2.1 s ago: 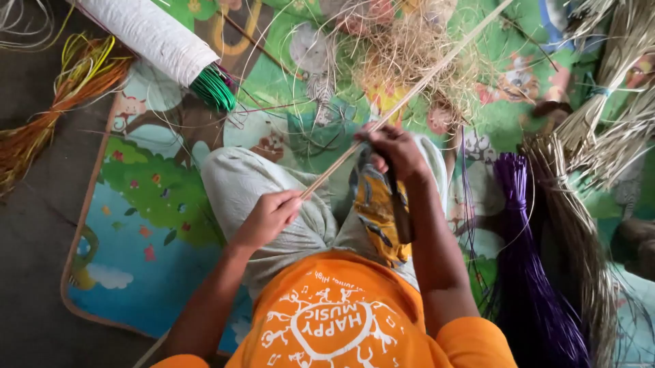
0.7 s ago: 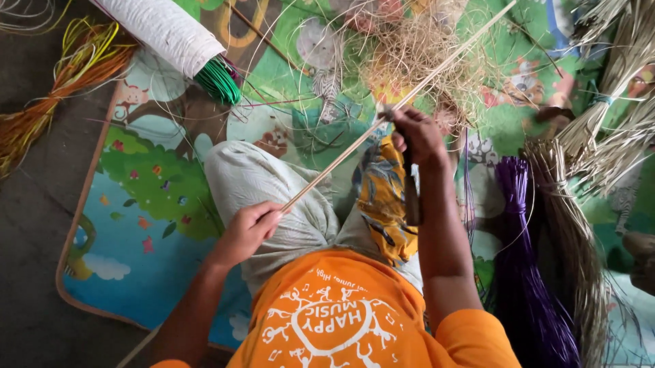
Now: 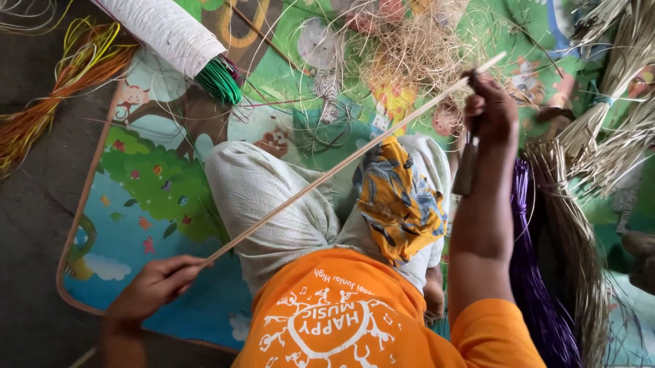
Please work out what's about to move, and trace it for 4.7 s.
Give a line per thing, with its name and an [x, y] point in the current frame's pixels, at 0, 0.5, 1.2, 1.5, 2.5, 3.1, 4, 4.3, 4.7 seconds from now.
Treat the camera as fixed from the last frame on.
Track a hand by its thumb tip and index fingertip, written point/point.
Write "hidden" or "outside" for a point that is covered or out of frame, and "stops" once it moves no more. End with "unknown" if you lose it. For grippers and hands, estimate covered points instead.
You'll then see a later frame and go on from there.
long thin bamboo strip: [302, 191] [286, 149] [357, 148] [357, 149] [358, 149] [360, 133] [369, 145] [360, 139] [357, 147]
knife with dark blade and wooden handle: [470, 143] [469, 162] [391, 191] [387, 192] [431, 155] [372, 216] [424, 182] [394, 202] [381, 215]
left hand: [195, 268]/[214, 265] [225, 214]/[237, 207] [300, 207]/[318, 209] [309, 202]/[319, 201] [262, 233]/[272, 236] [324, 181]/[328, 182] [270, 240]/[274, 243] [296, 204]/[305, 216] [313, 198]/[321, 198]
right hand: [476, 77]/[471, 73] [481, 84]/[495, 81] [374, 126]/[376, 127] [372, 132]/[374, 133] [429, 85]/[422, 85] [337, 165]/[334, 151] [405, 118]/[398, 118] [362, 138]/[359, 132] [346, 164]/[344, 156]

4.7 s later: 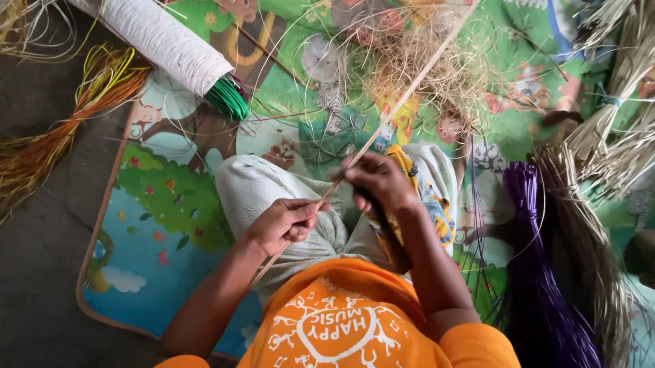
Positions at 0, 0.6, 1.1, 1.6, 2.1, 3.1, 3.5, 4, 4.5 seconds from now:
long thin bamboo strip: [358, 156] [356, 164] [357, 156] [368, 168] [396, 160] [358, 142] [369, 151] [392, 146] hidden
knife with dark blade and wooden handle: [384, 223] [414, 190] [378, 231] [429, 191] [491, 143] [374, 219] [418, 189] [470, 154] [538, 153]
left hand: [316, 207]/[325, 207] [275, 225]/[289, 246] [318, 204]/[322, 211] [283, 258]/[282, 266] [240, 294]/[243, 306] [323, 183]/[321, 189] [290, 231]/[287, 241] [234, 275]/[236, 284] [195, 278]/[193, 294]
right hand: [347, 173]/[345, 165] [399, 124]/[397, 122] [336, 188]/[334, 177] [408, 126]/[401, 123] [496, 74]/[489, 72] [336, 175]/[332, 160] [397, 129]/[392, 118] [469, 88]/[473, 95] [612, 46]/[597, 51]

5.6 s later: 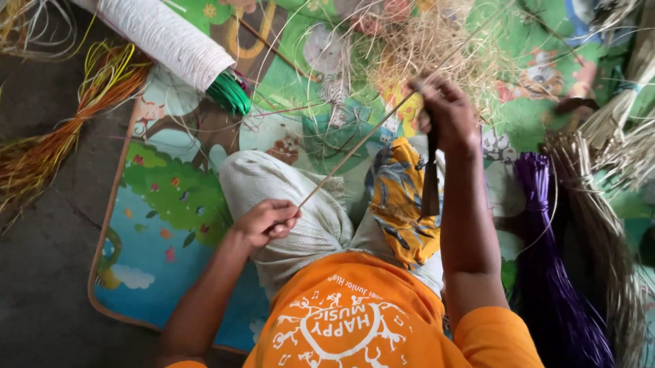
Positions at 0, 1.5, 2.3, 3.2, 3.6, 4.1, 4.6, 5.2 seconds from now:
long thin bamboo strip: [360, 143] [338, 165] [334, 150] [288, 181] [289, 161] [287, 162] [281, 162] [280, 163]
knife with dark blade and wooden handle: [431, 164] [485, 148] [373, 198] [524, 179] [476, 206] [481, 210] [487, 214] [487, 214]
left hand: [298, 209]/[297, 214] [227, 253]/[230, 264] [318, 172]/[318, 182] [240, 226]/[241, 226] [272, 180]/[264, 182] [270, 177]/[263, 180] stops
right hand: [425, 86]/[422, 75] [473, 71]/[469, 74] [344, 141]/[345, 140] [520, 136]/[527, 126] [483, 190]/[486, 190] [457, 105]/[450, 104] [396, 145]/[408, 132] [395, 145]/[409, 134]

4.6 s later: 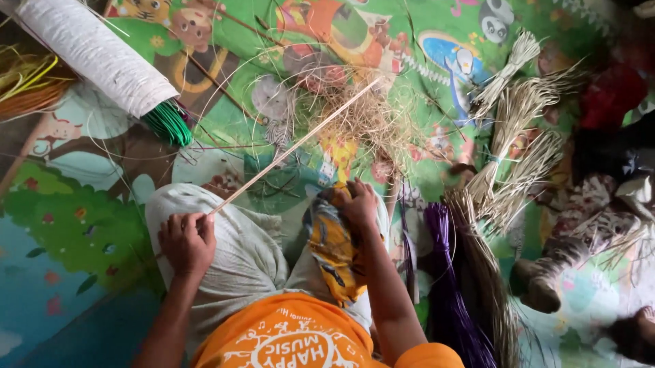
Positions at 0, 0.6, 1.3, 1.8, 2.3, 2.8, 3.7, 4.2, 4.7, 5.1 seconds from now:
long thin bamboo strip: [227, 201] [226, 202] [225, 202] [224, 203] [225, 204] [213, 213] [277, 227] [290, 230] [299, 214] [312, 208]
yellow cloth with blue leaf print: [336, 243] [336, 242] [337, 244] [336, 244] [354, 224] stops
left hand: [210, 216]/[201, 216] [208, 217]/[201, 216] [208, 217]/[200, 216] [209, 217]/[201, 216] [210, 215]/[202, 216] [213, 215]/[205, 216] [223, 253]/[230, 251] [42, 236]/[50, 241] [28, 183]/[47, 194] [64, 164]/[70, 165]
right hand: [337, 192]/[347, 182] [337, 192]/[348, 184] [337, 190]/[347, 182] [334, 192]/[344, 186] [375, 170]/[417, 160] [318, 276]/[325, 261] [395, 165]/[389, 168] [494, 196]/[491, 203] [473, 226]/[487, 214] [492, 217]/[493, 221]

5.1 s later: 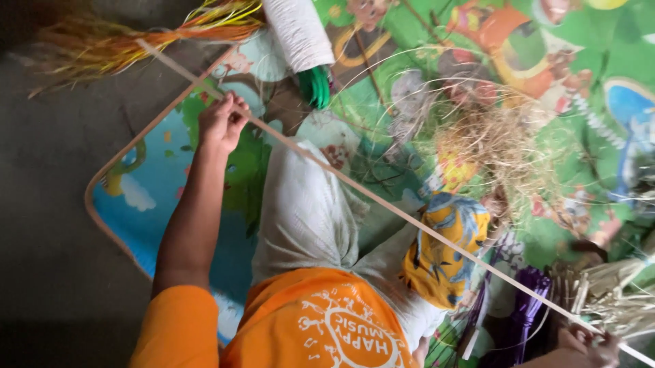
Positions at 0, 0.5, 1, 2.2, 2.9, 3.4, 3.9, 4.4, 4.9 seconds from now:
long thin bamboo strip: [404, 216] [376, 119] hidden hidden [427, 192] [433, 236] [423, 237] [397, 239] [403, 235]
knife with dark blade and wooden handle: [477, 315] [477, 315] [477, 315] [477, 315] [477, 315] [478, 303] [480, 291] [475, 311] [473, 311]
left hand: [230, 93]/[233, 96] [296, 76]/[300, 74] outside [439, 17]/[480, 7] [424, 203]/[441, 196] [369, 243]/[375, 241] [359, 247]/[362, 239] [351, 238]/[353, 233] [345, 235]/[346, 230]
right hand: [605, 321]/[603, 326] [610, 230]/[610, 218] [522, 205]/[518, 204] [447, 196]/[443, 199] [469, 202]/[463, 191] [524, 224]/[520, 230] [464, 288]/[473, 290] [472, 303]/[481, 304] [463, 316]/[474, 314]

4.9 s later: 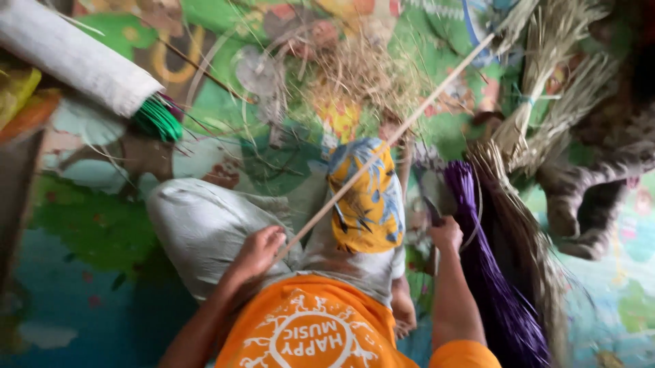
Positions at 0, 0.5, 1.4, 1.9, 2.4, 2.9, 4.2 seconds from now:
long thin bamboo strip: [333, 201] [328, 205] [340, 182] [340, 180] [340, 180] [344, 172] [340, 179]
knife with dark blade and wooden handle: [435, 220] [474, 212] [370, 217] [389, 202] [376, 215] [378, 216] [376, 210]
left hand: [283, 237]/[284, 230] [291, 241]/[295, 238] [303, 225]/[310, 229] [270, 256]/[271, 267] [333, 191]/[333, 194] [341, 177]/[341, 178] [277, 244]/[281, 237]
right hand: [434, 228]/[442, 220] [473, 206]/[470, 206] [354, 164]/[352, 155] [372, 146]/[370, 142] [350, 167]/[347, 158] [348, 171]/[350, 164] [351, 165]/[353, 157]

